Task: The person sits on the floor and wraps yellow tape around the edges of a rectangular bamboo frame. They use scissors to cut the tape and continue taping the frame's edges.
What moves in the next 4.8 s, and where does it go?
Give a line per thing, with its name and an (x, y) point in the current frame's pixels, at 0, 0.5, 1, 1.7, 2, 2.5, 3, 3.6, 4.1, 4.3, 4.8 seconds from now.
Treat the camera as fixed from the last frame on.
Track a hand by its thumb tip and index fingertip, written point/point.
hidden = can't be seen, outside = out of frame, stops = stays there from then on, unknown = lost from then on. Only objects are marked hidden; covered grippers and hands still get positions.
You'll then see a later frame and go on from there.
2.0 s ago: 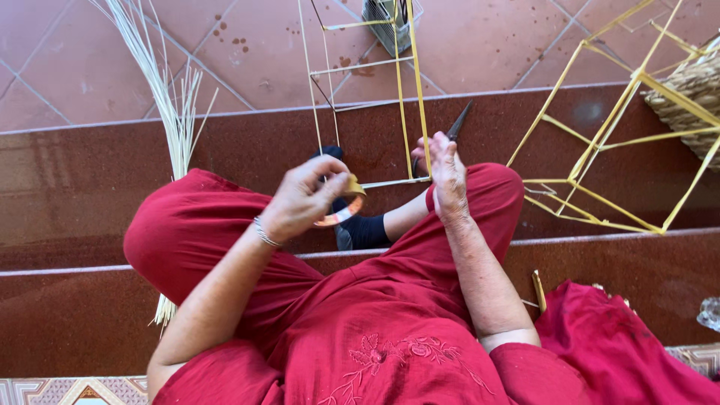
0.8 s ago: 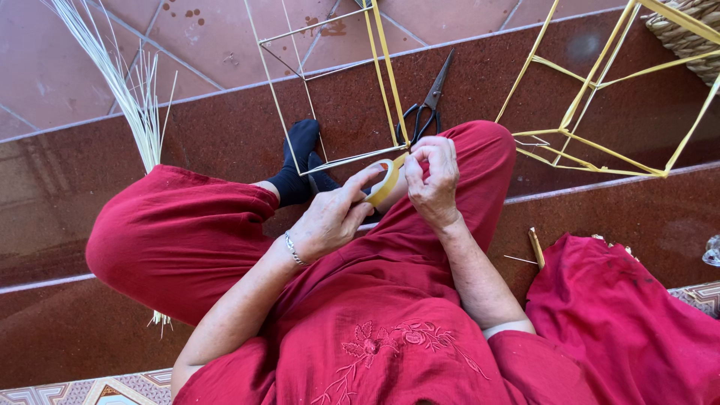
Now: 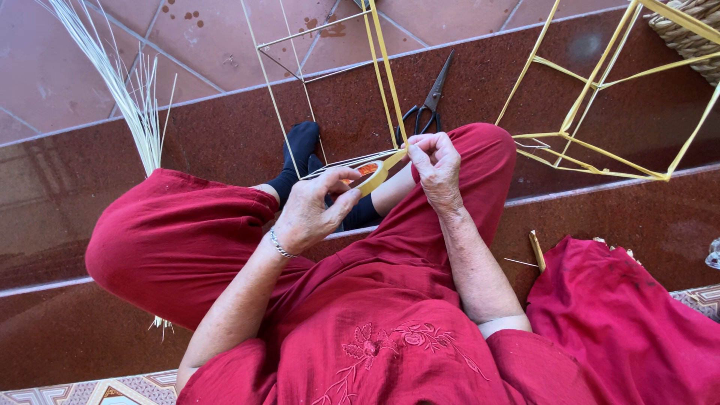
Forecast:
roll of yellow tape: (364, 179) (306, 203) (282, 188) (260, 189) (260, 190) (257, 190) hidden hidden hidden hidden hidden
rectangular bamboo frame: (324, 56) (320, 60) (317, 57) (321, 57) (323, 55) (323, 51) (290, 39) (252, 29) (242, 34) (242, 36) (240, 30)
black scissors: (430, 104) (430, 104) (430, 104) (430, 104) (430, 104) (430, 104) (430, 104) (427, 111) (434, 60) (450, 70) (393, 79)
left hand: (358, 193)/(356, 173) (307, 194)/(301, 198) (306, 179)/(278, 187) (319, 178)/(310, 180) (311, 177)/(317, 169) (319, 175)/(312, 175) (270, 130)/(260, 134) (236, 90)/(226, 96) (244, 91)/(234, 97) (247, 93)/(237, 100) (246, 97)/(236, 104)
right hand: (413, 146)/(418, 147) (414, 146)/(419, 147) (415, 146)/(420, 145) (404, 156)/(406, 147) (405, 151)/(412, 137) (408, 153)/(412, 132) (424, 77)/(423, 68) (412, 137)/(432, 123) (426, 90)/(454, 61) (422, 115)/(458, 66) (392, 119)/(412, 72)

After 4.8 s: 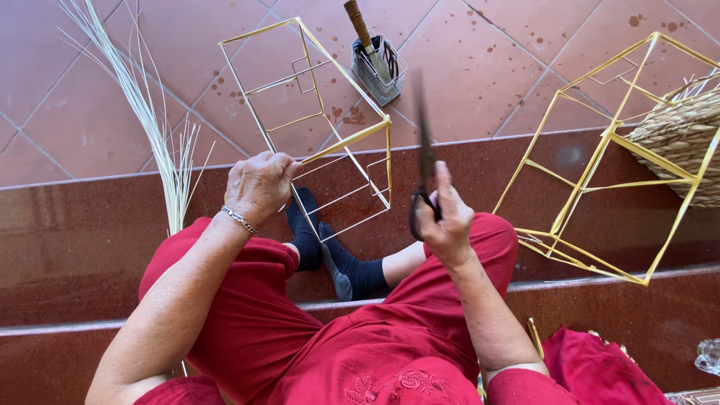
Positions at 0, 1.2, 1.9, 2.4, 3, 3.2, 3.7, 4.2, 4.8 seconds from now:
roll of yellow tape: hidden (283, 219) (284, 231) (291, 217) (331, 226) (345, 229) (377, 237) (351, 217) (329, 205)
rectangular bamboo frame: (307, 118) (303, 124) (297, 123) (303, 116) (294, 132) (292, 132) (304, 133) (303, 127) (352, 132)
black scissors: (425, 169) (421, 188) (425, 184) stops
left hand: (298, 166)/(288, 170) (300, 185)/(295, 184) (306, 203)/(300, 201) (349, 198)/(339, 202) (388, 221)/(381, 222) (393, 225)/(381, 212) (381, 272)/(378, 254) (363, 245)/(348, 245) (337, 203)/(331, 208)
right hand: (416, 198)/(438, 165) (416, 217)/(426, 190) (387, 146)/(386, 149) (407, 142)/(409, 149) (415, 130)/(412, 145) (403, 159)/(398, 166) (395, 190)/(390, 200) (397, 193)/(395, 189) (455, 188)/(457, 171)

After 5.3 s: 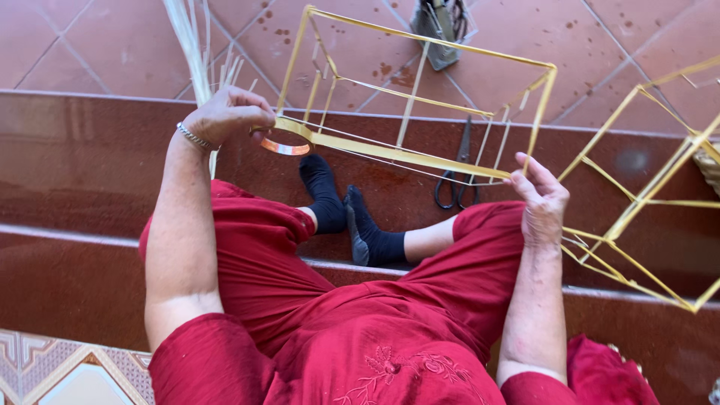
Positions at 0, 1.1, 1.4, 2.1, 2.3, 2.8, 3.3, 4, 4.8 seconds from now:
roll of yellow tape: (283, 137) (282, 152) (338, 195) (324, 191) stops
rectangular bamboo frame: (411, 99) (431, 93) (462, 109) (476, 101) (476, 102) (472, 102) (472, 103) (478, 99) (474, 96)
left hand: (271, 120)/(275, 123) (302, 136)/(297, 133) (346, 175)/(340, 176) (374, 183)/(373, 181) (375, 184)/(369, 185) (376, 186)/(371, 187) (374, 189)/(370, 189) (378, 187)/(370, 189) (374, 183)/(378, 180)
right hand: (515, 175)/(523, 157) (548, 149)/(561, 129) (597, 125)/(625, 125) (566, 138)/(569, 141) (558, 133)/(566, 137) (491, 145)/(498, 136) (587, 116)/(568, 113) (486, 161)/(479, 167) (423, 170)/(418, 165)

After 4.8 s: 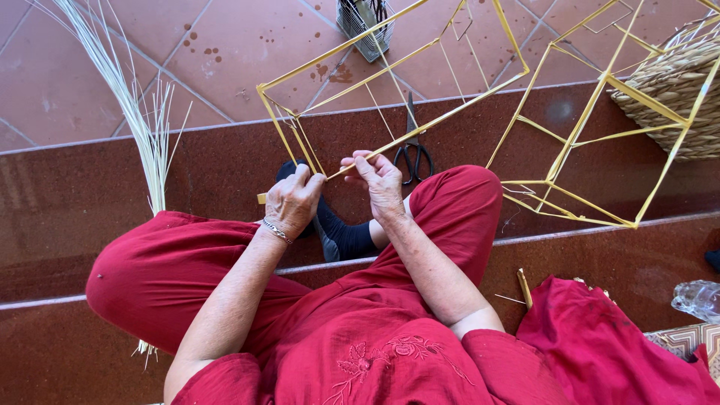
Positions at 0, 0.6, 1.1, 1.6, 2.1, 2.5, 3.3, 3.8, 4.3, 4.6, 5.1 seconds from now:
roll of yellow tape: (264, 199) (262, 201) (262, 201) (262, 203) (291, 196) (299, 202) (292, 133) (324, 96) (354, 164) (306, 193) (193, 216)
rectangular bamboo frame: (391, 77) (392, 79) (388, 77) (386, 72) (378, 72) (378, 77) (361, 64) (303, 57) (303, 92) stops
left hand: (316, 185)/(319, 181) (325, 185)/(317, 185) (325, 186)/(317, 186) (325, 185)/(313, 187) (293, 193)/(281, 176) (295, 191)/(297, 198) (255, 153)/(276, 157) (259, 106)/(283, 108) (336, 162)/(343, 159) (293, 178)/(299, 184) (214, 203)/(203, 205)
right hand: (363, 160)/(357, 156) (418, 137)/(420, 130) (362, 189)/(370, 179) (360, 159)/(354, 165) (306, 186)/(305, 177) (294, 189)/(303, 188) (321, 71)/(327, 79) (421, 40)/(423, 54) (441, 115)/(433, 118) (426, 117)/(437, 99) (423, 106)/(441, 86)

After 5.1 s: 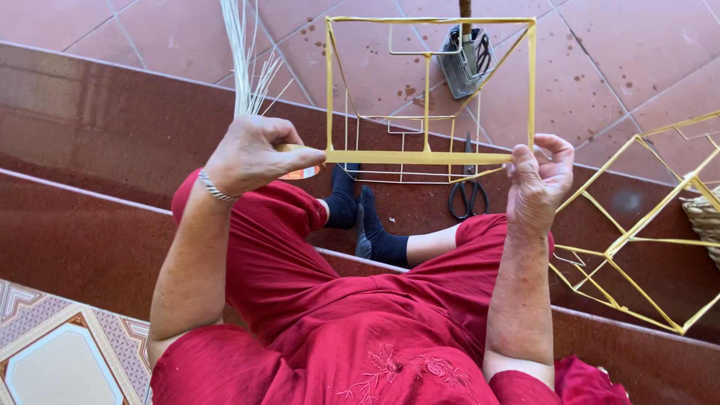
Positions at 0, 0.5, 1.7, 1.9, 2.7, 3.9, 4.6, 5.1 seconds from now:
roll of yellow tape: (295, 162) (301, 152) (290, 153) (297, 149) (322, 160) (363, 145) (495, 171) (422, 170)
rectangular bamboo frame: (430, 99) (432, 97) (435, 101) (434, 101) (427, 94) (445, 75) (443, 106) (457, 115)
left hand: (317, 158)/(304, 157) (329, 156)/(323, 140) (360, 168)/(351, 160) (361, 167)/(351, 161) (328, 177)/(318, 127) (346, 151)/(353, 166) (482, 162)/(484, 168) (423, 159)/(415, 169)
right hand: (520, 148)/(541, 138) (523, 145)/(546, 137) (515, 160)/(529, 155) (458, 175)/(465, 153) (361, 170)/(356, 148) (399, 91)/(408, 109) (559, 158)/(557, 173) (559, 177)/(561, 172)

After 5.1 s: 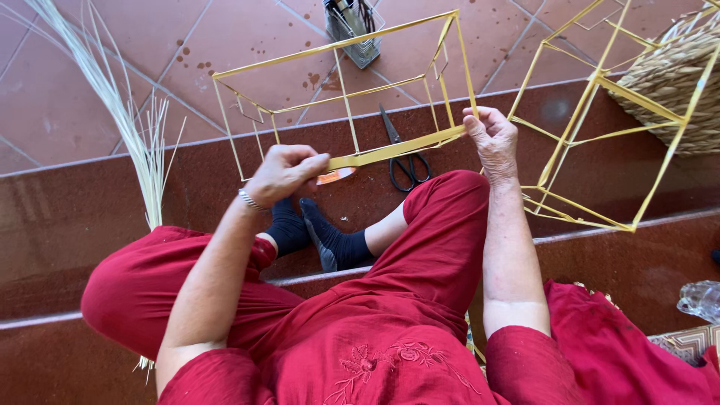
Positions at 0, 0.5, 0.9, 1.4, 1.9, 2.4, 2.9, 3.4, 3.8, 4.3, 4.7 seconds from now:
roll of yellow tape: (330, 170) (228, 195) (219, 194) (216, 183) (199, 196) (201, 185) (225, 205) (229, 218) stops
left hand: (324, 159)/(324, 171) (228, 181)/(224, 188) (243, 181)/(218, 182) (238, 178)/(217, 180) (262, 184)/(249, 182) (255, 177)/(249, 179) (282, 191)/(281, 188) (287, 195)/(279, 197) stops
right hand: (467, 118)/(469, 111) (467, 111)/(469, 105) (465, 110)/(467, 104) (463, 110)/(467, 104) (399, 139)/(400, 129) (443, 120)/(451, 124) (438, 118)/(443, 107) (348, 164)/(344, 152) (357, 157)/(359, 159) (349, 161)/(349, 150) (319, 178)/(319, 175)

